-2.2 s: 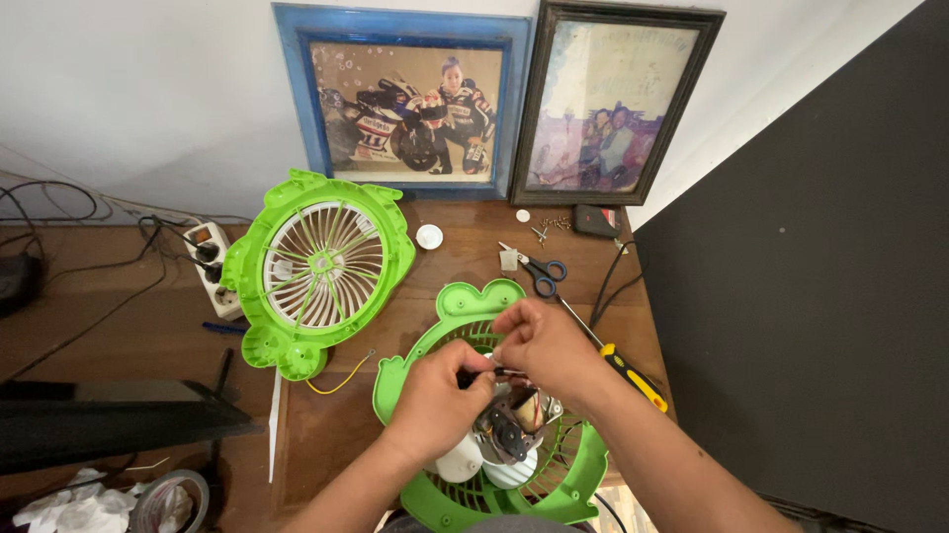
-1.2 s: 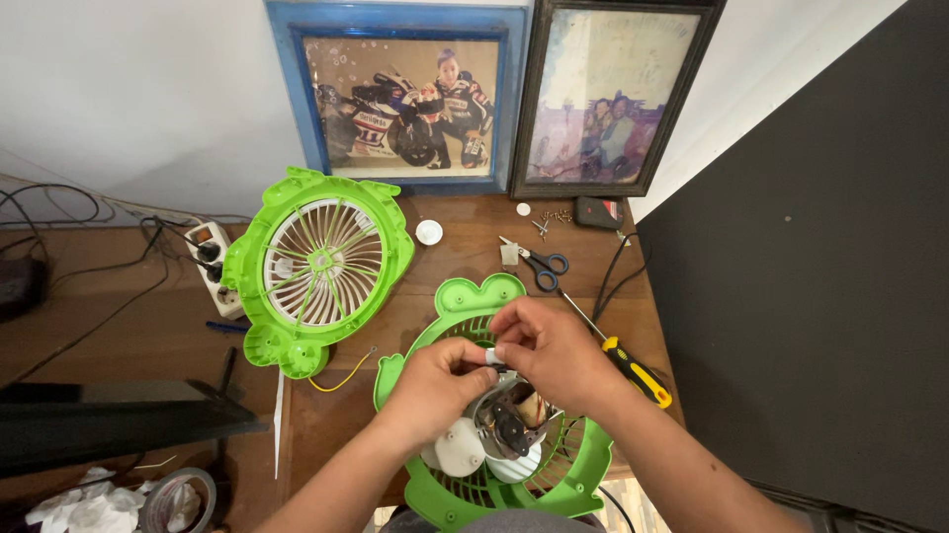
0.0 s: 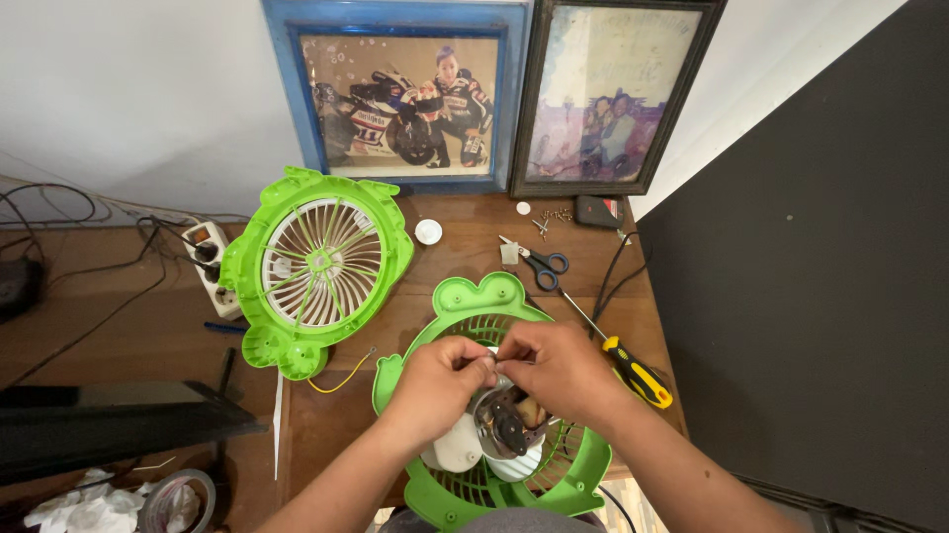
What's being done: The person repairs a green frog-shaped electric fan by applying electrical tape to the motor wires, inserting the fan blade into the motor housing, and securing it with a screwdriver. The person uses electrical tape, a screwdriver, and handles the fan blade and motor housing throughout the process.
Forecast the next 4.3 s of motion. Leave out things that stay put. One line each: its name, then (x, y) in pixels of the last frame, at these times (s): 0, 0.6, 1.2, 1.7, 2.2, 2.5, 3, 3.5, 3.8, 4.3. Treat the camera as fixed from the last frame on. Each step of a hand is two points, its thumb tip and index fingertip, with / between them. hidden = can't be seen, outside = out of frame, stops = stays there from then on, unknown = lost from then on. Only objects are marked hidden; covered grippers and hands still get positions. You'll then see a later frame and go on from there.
fan motor with white blades: (503, 428) (503, 428) (503, 428) (503, 428) (503, 428) (503, 428) (500, 424) (501, 424) (503, 417) (508, 379)
left hand: (489, 366)/(492, 362) (494, 373)/(489, 370) (494, 374)/(493, 367) (489, 366)/(484, 358) (487, 355)/(486, 352) (452, 353)/(455, 336) (462, 477)/(466, 406) (465, 454)/(467, 402) (459, 402)/(457, 375) (428, 401)/(429, 373)
right hand: (504, 370)/(504, 361) (511, 361)/(503, 363) (496, 382)/(507, 369) (504, 375)/(513, 372) (507, 368)/(504, 356) (530, 436)/(517, 351) (526, 457)/(502, 373) (521, 460)/(502, 383) (524, 460)/(507, 382) (560, 388)/(522, 376)

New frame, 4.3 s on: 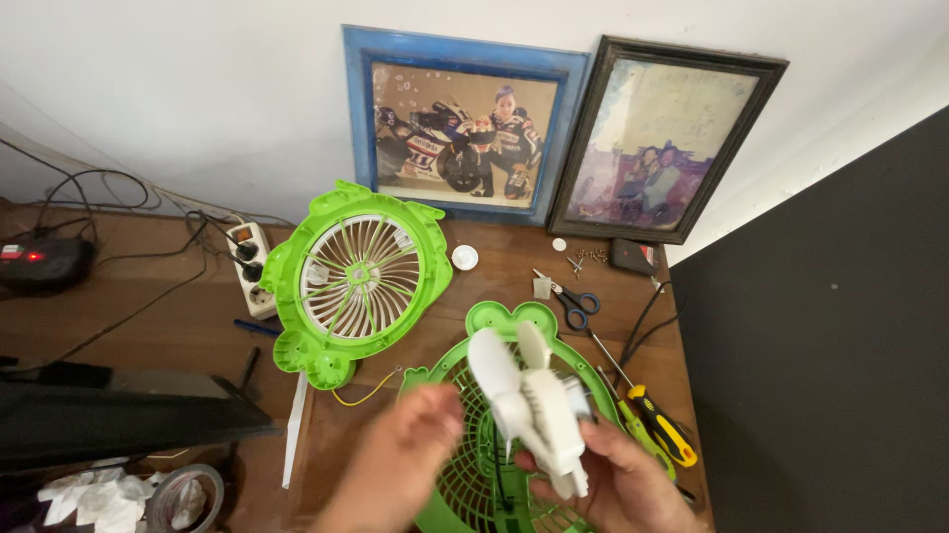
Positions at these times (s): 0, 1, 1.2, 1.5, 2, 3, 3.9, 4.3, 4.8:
fan motor with white blades: (537, 406) (528, 407) (524, 409) (532, 411) (530, 426) (565, 457) (554, 457) (540, 459) (546, 450)
left hand: (459, 419)/(460, 392) (475, 451)/(507, 429) (491, 441)/(507, 415) (505, 438)/(526, 424) (502, 440)/(510, 408) (534, 464)/(523, 415) (514, 506)/(513, 423) (523, 505)/(498, 412) (477, 398)/(469, 381)
right hand: (590, 421)/(549, 405) (578, 445)/(520, 423) (575, 448)/(517, 421) (573, 455)/(520, 427) (560, 468)/(535, 436) (616, 466)/(618, 433) (564, 496)/(559, 418) (555, 464)/(551, 416) (524, 367)/(512, 364)

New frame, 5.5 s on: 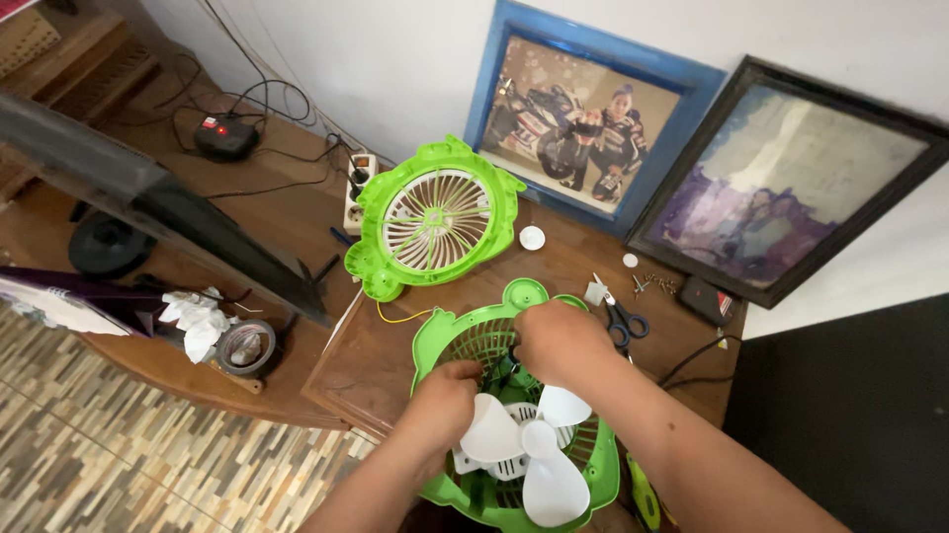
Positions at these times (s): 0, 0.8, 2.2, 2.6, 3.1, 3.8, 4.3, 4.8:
small black switch with wires: (516, 355) (496, 361) (502, 366) stops
left hand: (472, 385)/(484, 368) (465, 402)/(472, 374) (480, 385)/(491, 393) (481, 389)/(490, 414) (481, 388)/(499, 414) (476, 386)/(494, 399) (479, 390)/(484, 389) (476, 391)/(482, 386)
right hand: (525, 356)/(532, 347) (515, 338)/(515, 335) (524, 348)/(503, 351) (520, 351)/(501, 355) (519, 357)/(504, 360) (521, 370)/(512, 364) (512, 368)/(505, 357) (512, 369)/(509, 361)

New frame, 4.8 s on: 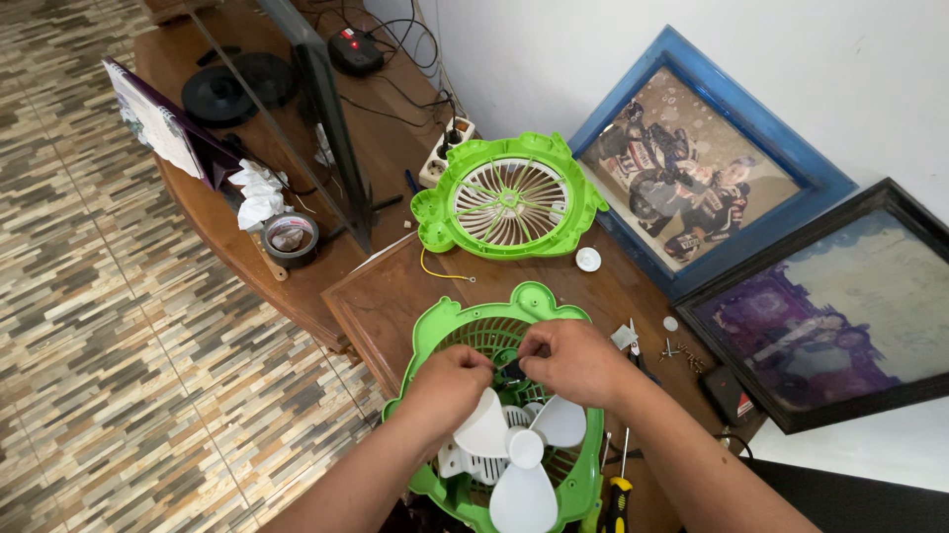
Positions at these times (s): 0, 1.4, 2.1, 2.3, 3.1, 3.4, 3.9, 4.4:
left hand: (486, 372)/(492, 372) (501, 377)/(494, 359) (484, 364)/(486, 360) (491, 367)/(492, 366) (498, 384)/(501, 375) (499, 386)/(501, 376) stops

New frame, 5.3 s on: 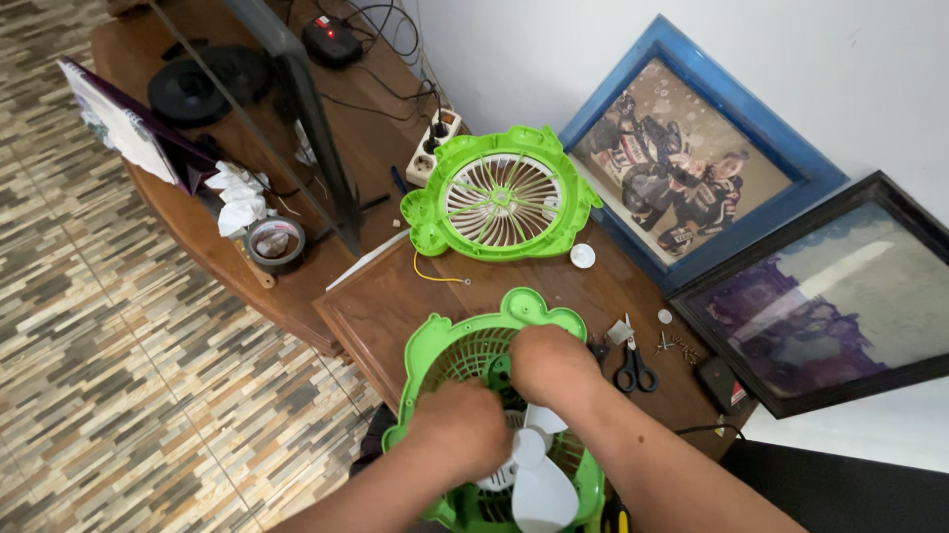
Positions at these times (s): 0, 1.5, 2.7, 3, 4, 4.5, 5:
green frog-shaped rear fan housing: (500, 419) (487, 412) stops
left hand: (502, 432)/(482, 423) (478, 394)/(482, 384) (486, 428)/(478, 414) (485, 432)/(478, 411) (495, 432)/(490, 422) (501, 426)/(497, 414) (504, 430)/(498, 423)
right hand: (538, 372)/(531, 369) (511, 363)/(509, 355) (517, 360)/(507, 354) (516, 362)/(511, 358) (521, 362)/(508, 352) (521, 362)/(518, 358) (516, 356)/(518, 360)

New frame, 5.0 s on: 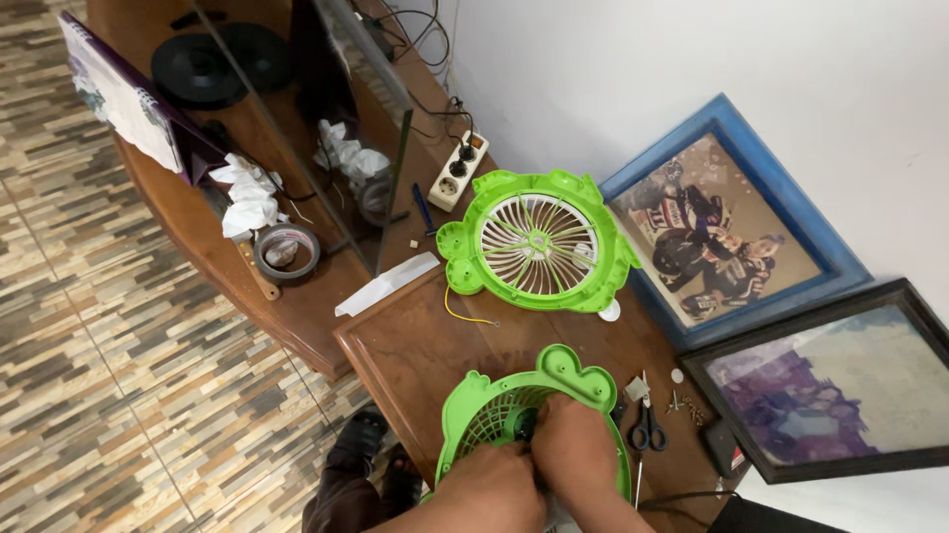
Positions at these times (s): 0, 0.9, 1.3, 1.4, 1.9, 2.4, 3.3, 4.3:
green frog-shaped rear fan housing: (531, 475) (531, 475) (531, 475) (531, 475) (531, 475) (531, 475) (522, 492) (524, 501)
small black switch with wires: (526, 425) (530, 437) (528, 435) (528, 435) (530, 437) (527, 445) (527, 434) (531, 433)
left hand: (534, 497)/(524, 486) (517, 496)/(512, 452) (521, 487)/(509, 457) (520, 489)/(508, 454) (522, 493)/(508, 467) (509, 437)/(505, 374) (484, 414)/(478, 368) (485, 430)/(477, 382)
right hand: (547, 417)/(547, 420) (547, 459)/(536, 420) (542, 457)/(529, 424) (541, 456)/(530, 430) (551, 451)/(533, 430) (546, 456)/(529, 443) (553, 435)/(543, 428) (542, 432)/(539, 418)

